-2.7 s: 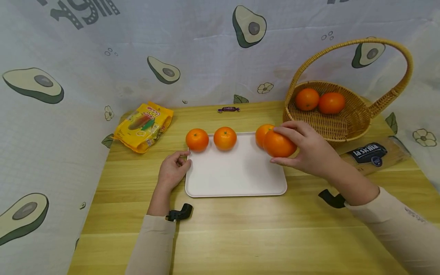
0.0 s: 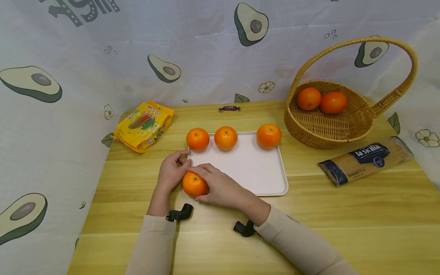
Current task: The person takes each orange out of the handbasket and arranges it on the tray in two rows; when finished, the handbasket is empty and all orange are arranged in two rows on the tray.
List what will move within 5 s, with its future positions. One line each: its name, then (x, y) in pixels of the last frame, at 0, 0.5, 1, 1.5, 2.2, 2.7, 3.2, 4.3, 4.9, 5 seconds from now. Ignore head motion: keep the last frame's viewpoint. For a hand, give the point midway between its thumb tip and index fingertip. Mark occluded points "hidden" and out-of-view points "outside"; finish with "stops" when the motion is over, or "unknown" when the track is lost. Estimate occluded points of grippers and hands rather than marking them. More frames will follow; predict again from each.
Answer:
right hand: (199, 185) (199, 186) (199, 185) (200, 185) (240, 160) (294, 142) (333, 117) (341, 101) stops

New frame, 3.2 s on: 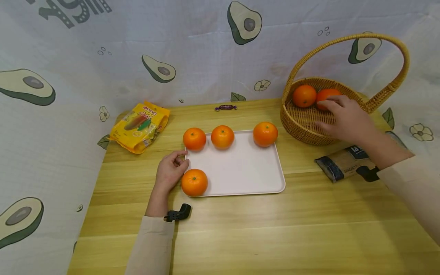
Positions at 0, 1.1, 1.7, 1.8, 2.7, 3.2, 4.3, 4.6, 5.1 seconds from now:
orange: (329, 98) (327, 99) (326, 99) (326, 99) (329, 102) (333, 105) (303, 131) (288, 144) (265, 161)
right hand: (328, 114) (336, 97) (334, 96) (334, 96) (337, 96) (343, 102) (311, 131) (295, 143) (270, 160)

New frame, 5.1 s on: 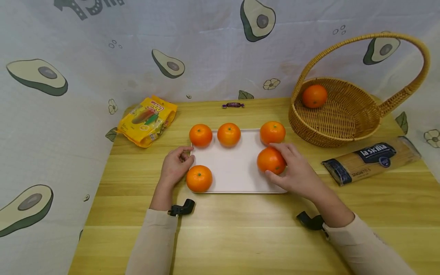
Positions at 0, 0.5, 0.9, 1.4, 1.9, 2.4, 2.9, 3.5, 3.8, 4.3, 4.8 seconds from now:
orange: (272, 161) (250, 170) (238, 172) (234, 177) stops
right hand: (277, 160) (255, 169) (243, 169) (238, 174) (238, 174) (239, 173) (253, 156) (311, 120) (327, 107) (327, 99) (323, 95)

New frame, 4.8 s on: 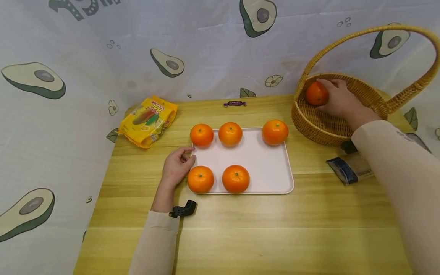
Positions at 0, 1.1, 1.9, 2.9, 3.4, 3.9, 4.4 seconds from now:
orange: (317, 93) (317, 93) (325, 95) (314, 148) (275, 178) (275, 185) (277, 188)
right hand: (328, 92) (329, 92) (337, 93) (323, 142) (285, 169) (284, 178) (286, 178)

